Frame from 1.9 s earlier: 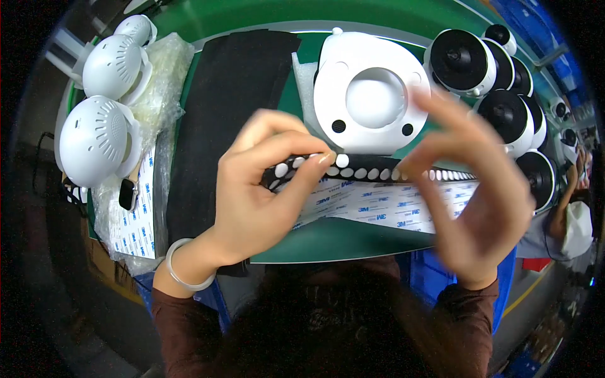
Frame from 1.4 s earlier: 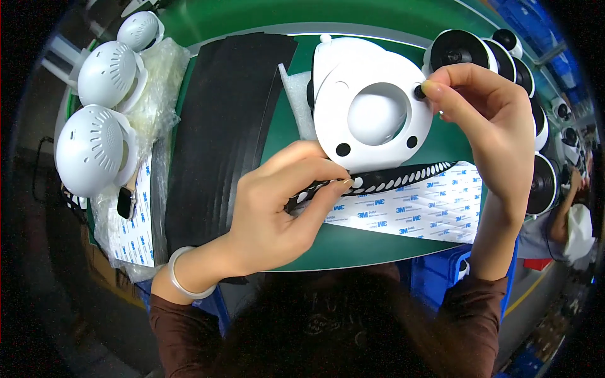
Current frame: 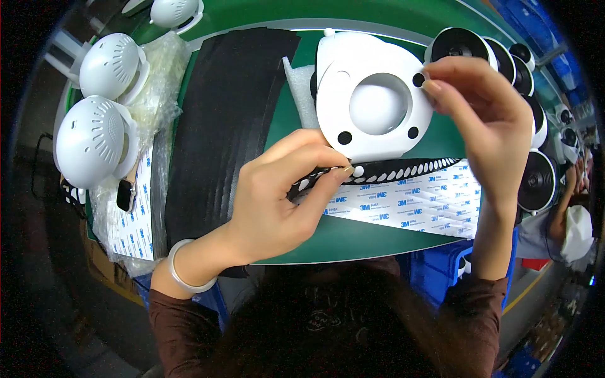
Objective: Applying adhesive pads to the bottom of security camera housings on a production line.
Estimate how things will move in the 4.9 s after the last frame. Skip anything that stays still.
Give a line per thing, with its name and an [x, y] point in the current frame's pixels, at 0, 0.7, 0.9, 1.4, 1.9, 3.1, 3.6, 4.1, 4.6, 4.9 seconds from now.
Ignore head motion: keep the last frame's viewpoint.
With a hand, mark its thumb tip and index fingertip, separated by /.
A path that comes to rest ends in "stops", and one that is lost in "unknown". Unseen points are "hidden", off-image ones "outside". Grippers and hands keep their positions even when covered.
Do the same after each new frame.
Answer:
adhesive pad strip with 3M backing: [383, 190] [382, 190] [383, 192] [391, 191] [386, 193] [389, 194] [384, 193] [384, 193] [374, 204] [372, 207]
round black adhesive pad: [418, 80] [422, 89] [429, 99] [433, 96] [427, 95] [435, 97] [424, 90] stops
left hand: [336, 174]/[342, 165] [335, 173]/[341, 164] [338, 174]/[342, 164] [342, 179]/[348, 174] [343, 179]/[347, 172] [340, 182]/[346, 174] [340, 179]/[345, 169] [334, 173]/[337, 165] [328, 203]/[339, 191] [328, 201]/[341, 190]
right hand: [433, 87]/[431, 68] [433, 90]/[434, 82] [440, 99]/[439, 91] [445, 95]/[440, 89] [440, 92]/[440, 85] [444, 94]/[438, 88] [436, 92]/[434, 80] [435, 86]/[414, 78] [393, 205]/[388, 185] [386, 206]/[382, 188]

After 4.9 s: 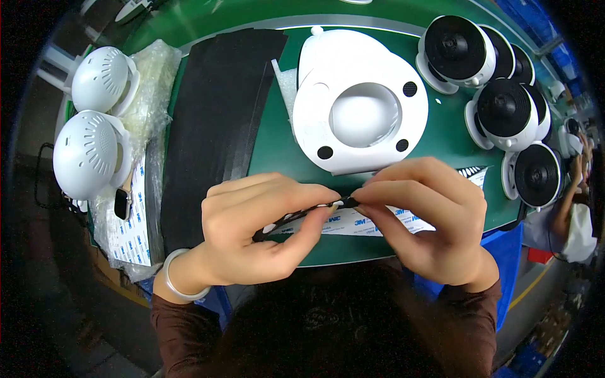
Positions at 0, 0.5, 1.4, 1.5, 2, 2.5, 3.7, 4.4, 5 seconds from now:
adhesive pad strip with 3M backing: [359, 211] [349, 210] [372, 199] [370, 199] [374, 205] [369, 206] stops
round black adhesive pad: [409, 89] [409, 89] [409, 89] [409, 89] [409, 89] [409, 89] [407, 106] [412, 107] [427, 111]
round black adhesive pad: [348, 201] [347, 170] [342, 93] [344, 93] stops
left hand: [312, 206]/[323, 196] [309, 195]/[315, 184] [331, 183]/[331, 173] [331, 184]/[332, 174] [331, 187]/[331, 178] [318, 161]/[315, 147] [315, 161]/[319, 142] [326, 164]/[322, 151] [324, 158]/[320, 151]
right hand: [374, 210]/[368, 192] [369, 205]/[365, 196] [355, 88]/[367, 84] [356, 84]/[369, 81] [353, 77]/[361, 43] [426, 97]/[423, 65] [422, 115]/[426, 99] [424, 117]/[430, 104] [440, 111]/[435, 105]

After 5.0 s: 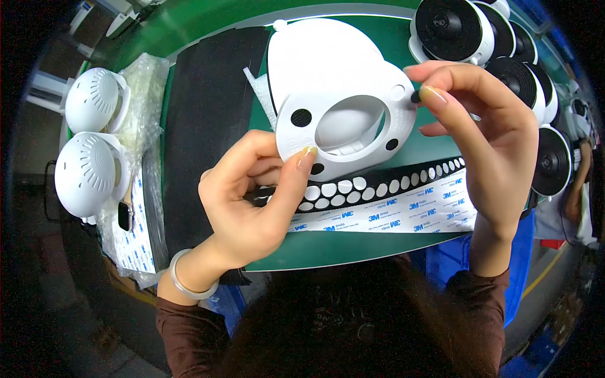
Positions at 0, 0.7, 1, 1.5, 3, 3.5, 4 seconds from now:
white camera housing with black face: [340, 99] [335, 100] [334, 100] [340, 102] outside stops
white camera housing with black face: [450, 32] [450, 32] [450, 32] [450, 32] [450, 32] [439, 20] [359, 73]
adhesive pad strip with 3M backing: [367, 202] [367, 202] [367, 202] [367, 202] [371, 207] [372, 196] [374, 189]
round black adhesive pad: [416, 96] [392, 96] [390, 95] hidden hidden hidden hidden
left hand: [306, 159]/[301, 152] [307, 158]/[302, 148] [306, 160]/[302, 150] [301, 157]/[299, 149] [322, 197]/[325, 183] [313, 183]/[305, 178] [309, 179]/[304, 167]
right hand: [428, 95]/[423, 89] [409, 94]/[413, 89] [404, 98]/[415, 93] [397, 98]/[384, 86] outside [443, 62]/[470, 4] [342, 47]/[333, 22]

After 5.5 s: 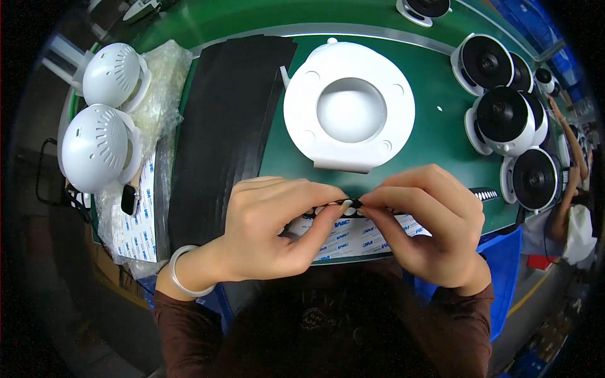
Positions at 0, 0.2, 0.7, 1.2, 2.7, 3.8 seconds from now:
white camera housing with black face: [349, 105] [349, 105] [356, 107] [370, 110] stops
adhesive pad strip with 3M backing: [354, 222] [353, 220] [364, 204] [370, 206] [370, 220] [367, 217]
round black adhesive pad: [356, 203] [370, 190] [404, 157] [409, 152] [408, 146] [408, 146]
left hand: [323, 207]/[336, 195] [324, 203]/[330, 195] [341, 185]/[325, 137] [348, 188]/[348, 146] [337, 201]/[341, 195] [338, 197]/[346, 192]
right hand: [376, 210]/[376, 198] [380, 206]/[376, 199] [413, 158]/[415, 147] [417, 150]/[420, 141] [396, 200]/[392, 186] [388, 199]/[393, 190]

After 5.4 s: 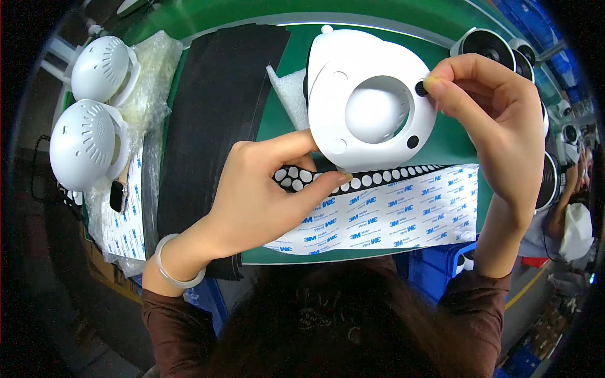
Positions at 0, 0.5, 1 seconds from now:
adhesive pad strip with 3M backing: [373, 200] [370, 200] [362, 216]
left hand: [338, 184]/[342, 150] [339, 183]/[343, 147] [320, 210]/[322, 185]
right hand: [433, 85]/[431, 84] [434, 89]/[436, 83] [432, 182]/[432, 161]

